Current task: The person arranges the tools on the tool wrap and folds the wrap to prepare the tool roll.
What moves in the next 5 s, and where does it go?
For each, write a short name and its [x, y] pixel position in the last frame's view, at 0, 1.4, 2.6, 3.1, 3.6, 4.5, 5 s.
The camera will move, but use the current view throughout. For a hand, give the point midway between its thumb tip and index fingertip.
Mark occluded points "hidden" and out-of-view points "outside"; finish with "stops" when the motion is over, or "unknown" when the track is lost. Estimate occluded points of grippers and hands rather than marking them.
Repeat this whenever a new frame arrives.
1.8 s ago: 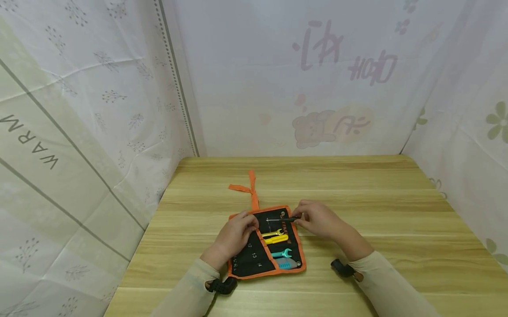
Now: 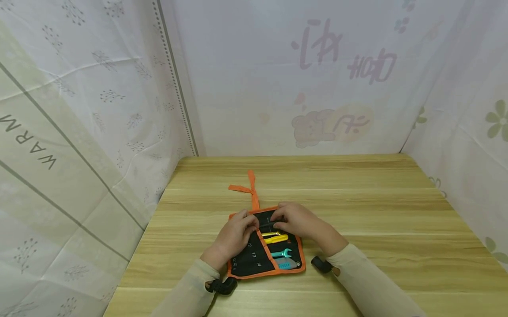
black tool wrap with orange trim: [266, 245] [266, 245] [266, 246] [266, 245] [266, 246] [270, 242] [278, 231]
small black screwdriver: [274, 225] [266, 227] [265, 227] [281, 206] stops
left hand: [251, 229] [251, 230] [252, 231] [253, 231] [249, 246] [247, 249] [254, 238]
right hand: [265, 226] [258, 230] [261, 230] [268, 231] [275, 240] [286, 244] [295, 236]

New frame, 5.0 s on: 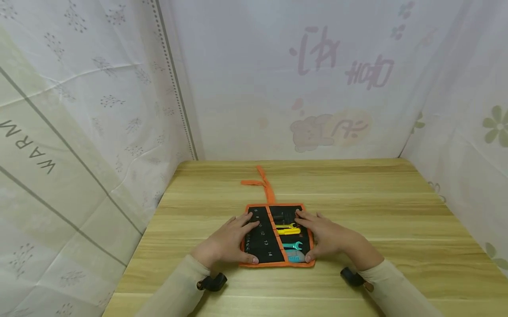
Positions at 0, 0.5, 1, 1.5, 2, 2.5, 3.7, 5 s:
black tool wrap with orange trim: [276, 235] [279, 227] [279, 225] stops
right hand: [293, 241] [295, 234] [295, 232] [295, 230] [296, 235] [299, 246] [300, 243] [298, 237]

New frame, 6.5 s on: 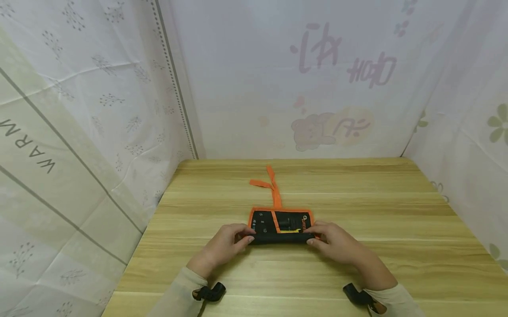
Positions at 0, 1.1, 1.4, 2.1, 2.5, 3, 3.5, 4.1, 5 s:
black tool wrap with orange trim: [282, 227] [284, 235] [285, 234] [284, 234] [285, 236] [284, 236] [282, 239] [285, 246] [284, 242]

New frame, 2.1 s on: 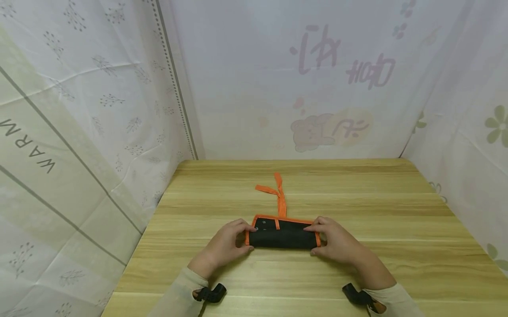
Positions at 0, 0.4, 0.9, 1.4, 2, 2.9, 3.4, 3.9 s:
black tool wrap with orange trim: [283, 234] [284, 236] [284, 236] [282, 239] [284, 247] stops

